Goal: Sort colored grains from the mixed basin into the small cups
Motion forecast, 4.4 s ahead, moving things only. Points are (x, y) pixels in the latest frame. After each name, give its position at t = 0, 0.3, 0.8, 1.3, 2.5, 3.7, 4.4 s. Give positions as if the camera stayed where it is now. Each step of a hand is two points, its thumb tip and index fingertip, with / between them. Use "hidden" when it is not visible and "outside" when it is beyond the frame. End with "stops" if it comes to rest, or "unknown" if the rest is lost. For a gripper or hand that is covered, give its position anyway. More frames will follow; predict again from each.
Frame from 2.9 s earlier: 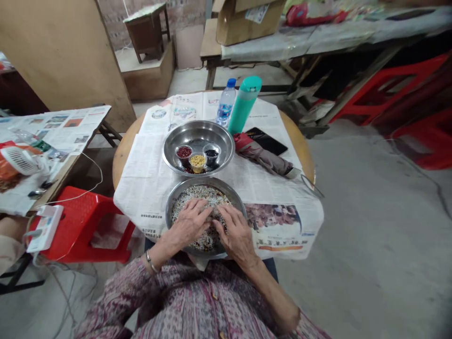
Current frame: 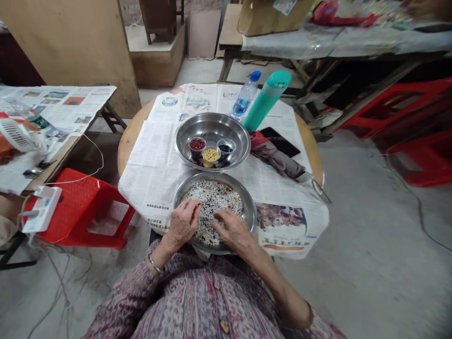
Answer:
left hand: (199, 207)/(203, 206) (196, 207)/(202, 205) (196, 206)/(203, 205) (195, 206)/(202, 203) (203, 206)/(206, 197) (211, 218)/(216, 219) (210, 224)/(216, 227)
right hand: (214, 221)/(211, 219) (197, 229)/(194, 234) (229, 198)/(224, 193) (204, 201)/(197, 196) (229, 221)/(225, 220) (235, 225)/(232, 223) (237, 225)/(231, 223)

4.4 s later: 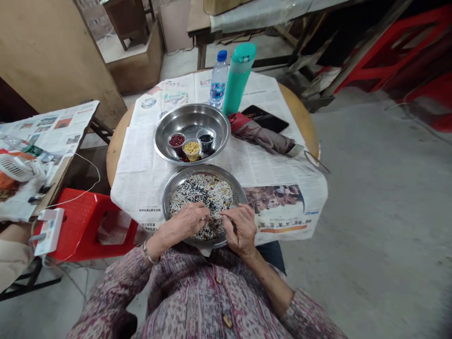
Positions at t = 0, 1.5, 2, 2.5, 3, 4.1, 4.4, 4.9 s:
left hand: (202, 219)/(208, 222) (213, 232)/(219, 235) (201, 201)/(207, 202) (209, 218)/(214, 219) (216, 210)/(227, 197) (220, 226)/(218, 194) (220, 215)/(220, 190) (227, 212)/(230, 199)

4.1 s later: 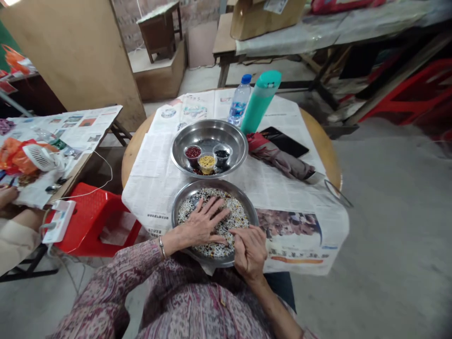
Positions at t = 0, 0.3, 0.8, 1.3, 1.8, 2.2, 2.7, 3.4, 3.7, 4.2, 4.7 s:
left hand: (227, 243)/(228, 209) (229, 232)/(231, 205) (236, 229)/(240, 217) (216, 242)/(212, 237) (208, 225)/(213, 226) (216, 221)/(219, 207) (218, 248)/(223, 253) (216, 224)/(218, 203) (220, 221)/(227, 222) (213, 245)/(214, 250) (211, 215)/(216, 201)

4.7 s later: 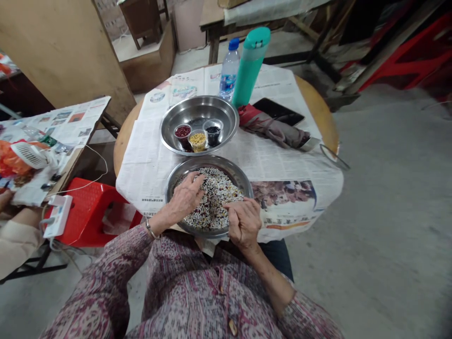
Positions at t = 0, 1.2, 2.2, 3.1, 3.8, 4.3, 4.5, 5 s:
left hand: (204, 193)/(209, 179) (195, 209)/(192, 189) (212, 203)/(221, 204) (201, 200)/(203, 189) (220, 213)/(226, 216) (203, 190)/(206, 186) (200, 204)/(200, 198) (201, 200)/(209, 195)

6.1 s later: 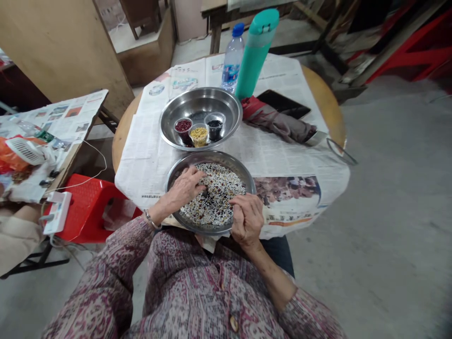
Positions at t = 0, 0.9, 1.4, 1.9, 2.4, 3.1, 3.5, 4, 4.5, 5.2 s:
mixed grains and beans: (212, 194) (210, 194) (208, 193) (208, 195) (203, 196) (200, 197) (198, 195) (203, 198) (197, 196) (198, 198)
left hand: (203, 186)/(206, 177) (225, 191)/(228, 182) (221, 200)/(224, 200) (194, 200)/(199, 204) (194, 197)/(198, 198) (188, 198)/(189, 204) (176, 189)/(179, 185) (174, 179)/(180, 177) stops
right hand: (236, 208)/(227, 205) (236, 208)/(227, 206) (238, 209)/(230, 204) (237, 208)/(228, 206) (224, 207)/(224, 213) (205, 192)/(201, 182) (187, 218)/(183, 218) (219, 182)/(218, 176) (179, 201)/(176, 201) (202, 207)/(199, 203)

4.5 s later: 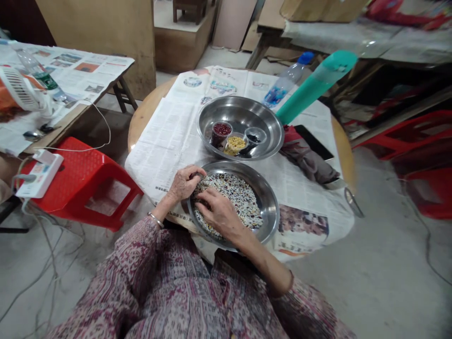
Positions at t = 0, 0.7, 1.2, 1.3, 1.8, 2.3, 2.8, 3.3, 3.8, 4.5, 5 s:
right hand: (199, 202)/(194, 200) (221, 214)/(217, 209) (223, 186)/(218, 183) (215, 186)/(213, 181) (223, 214)/(220, 216) (218, 201)/(215, 197) (217, 215)/(205, 212) (227, 201)/(223, 197) (200, 210)/(193, 209) (213, 220)/(204, 215) (221, 189)/(214, 190)

